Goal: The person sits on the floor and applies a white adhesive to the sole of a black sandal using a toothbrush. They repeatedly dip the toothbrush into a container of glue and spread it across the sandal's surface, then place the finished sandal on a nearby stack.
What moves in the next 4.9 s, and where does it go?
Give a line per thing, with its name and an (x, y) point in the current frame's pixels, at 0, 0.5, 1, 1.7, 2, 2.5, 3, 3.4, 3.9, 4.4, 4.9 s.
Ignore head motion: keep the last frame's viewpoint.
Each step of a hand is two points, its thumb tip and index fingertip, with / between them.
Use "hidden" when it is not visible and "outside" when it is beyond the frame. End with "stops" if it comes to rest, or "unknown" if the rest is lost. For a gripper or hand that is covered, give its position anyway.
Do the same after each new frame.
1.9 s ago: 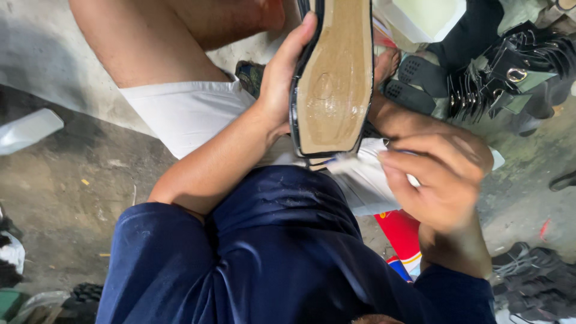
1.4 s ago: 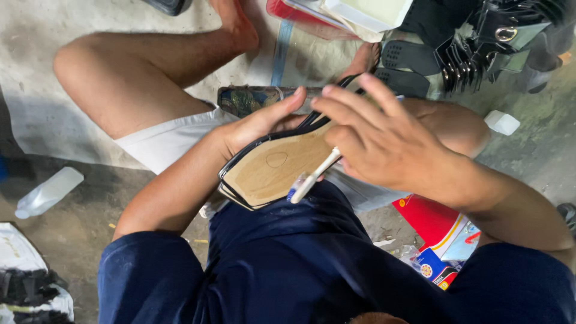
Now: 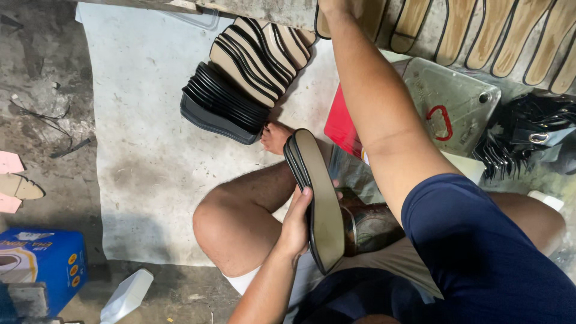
white and blue toothbrush: hidden hidden (487, 180) (484, 171) (499, 192) (464, 241) (461, 260) (450, 275) (442, 303) (445, 268) (492, 174)
small stack of tan, black-rimmed soles: (317, 198) (326, 194) (368, 247) (382, 245) (376, 244) (429, 297) (429, 295) (436, 299) (415, 266) (419, 270) (382, 242)
left hand: (307, 187)/(322, 175) (317, 182)/(339, 172) (357, 227)/(389, 226) (371, 228)/(397, 226) (368, 230)/(390, 222) (432, 301)/(439, 256) (433, 299)/(431, 246) (436, 305)/(439, 249) (407, 263)/(391, 217) (416, 265)/(411, 219) (367, 232)/(397, 232)

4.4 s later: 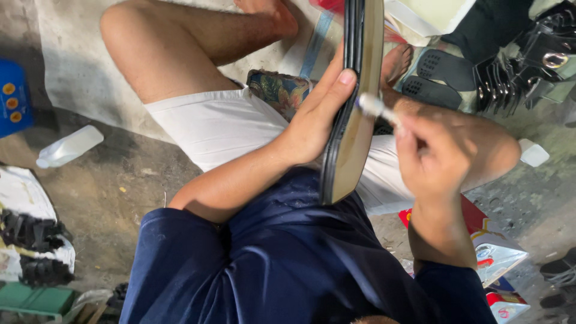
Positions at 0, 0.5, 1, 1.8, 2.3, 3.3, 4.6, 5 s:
white and blue toothbrush: (389, 115) (472, 16) (388, 124) (369, 140) (370, 148) (495, 79) (433, 118) (434, 112)
small stack of tan, black-rimmed soles: (354, 97) (330, 98) (350, 74) (352, 84) (354, 83) (389, 46) (386, 97) (382, 105)
left hand: (346, 74)/(356, 32) (311, 77)/(350, 93) (339, 62)/(360, 33) (338, 61)/(361, 44) (339, 59)/(370, 62) (311, 124)/(355, 71) (366, 125)/(357, 109) (366, 132)/(359, 96)
right hand: (407, 121)/(411, 113) (486, 43)/(481, 30) (398, 130)/(401, 118) (381, 138)/(382, 135) (384, 144)/(384, 140) (465, 77)/(460, 80) (434, 124)/(448, 115) (436, 120)/(449, 110)

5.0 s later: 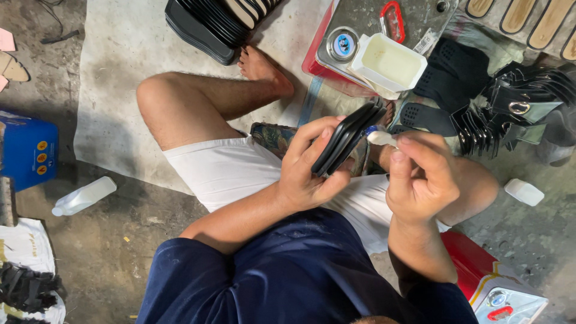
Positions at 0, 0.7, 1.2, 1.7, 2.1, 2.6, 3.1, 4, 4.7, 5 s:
white and blue toothbrush: (392, 141) (373, 149) (374, 146) (430, 80) (426, 78) (430, 107) (387, 125) (360, 150) (374, 142) (416, 92)
small stack of tan, black-rimmed soles: (351, 137) (346, 123) (344, 129) (331, 157) (330, 161) (330, 149) (350, 147) (341, 133) (338, 138) (323, 126)
left hand: (344, 161)/(330, 128) (349, 166)/(326, 105) (349, 167)/(327, 102) (297, 106)/(332, 113) (305, 113)/(346, 125) (305, 112)/(348, 131) (333, 148)/(352, 134) (311, 119)/(354, 141) (308, 115)/(356, 133) (295, 100)/(340, 117)
right hand: (395, 148)/(403, 139) (381, 148)/(383, 142) (385, 143)/(387, 137) (439, 91)/(436, 81) (439, 93)/(432, 84) (439, 118)/(437, 108) (397, 133)/(398, 123) (370, 149)/(370, 145) (389, 146)/(389, 139) (423, 107)/(418, 99)

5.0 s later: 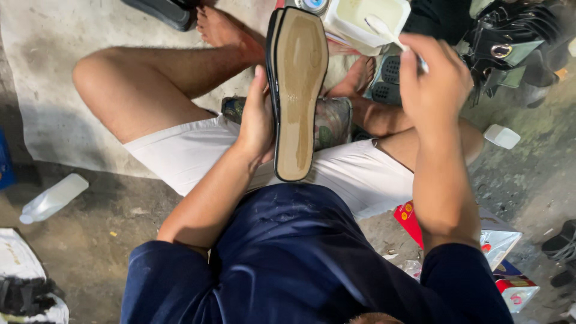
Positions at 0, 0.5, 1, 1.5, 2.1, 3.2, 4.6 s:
white and blue toothbrush: (398, 41) (409, 68) (358, 93) (347, 121) (332, 144) (379, 122) hidden
small stack of tan, black-rimmed soles: (297, 95) (294, 78) (329, 91) (321, 90) (309, 87) (320, 103) outside
left hand: (259, 68)/(314, 82) (258, 70)/(312, 88) (298, 96)/(337, 118) (295, 86)/(338, 96) (279, 61)/(330, 80) (289, 64)/(345, 88) outside
right hand: (407, 59)/(401, 49) (420, 70)/(415, 62) (368, 101)/(366, 92) (357, 121)/(355, 115) (345, 143)/(342, 139) (388, 124)/(383, 117) (512, 82)/(520, 74)

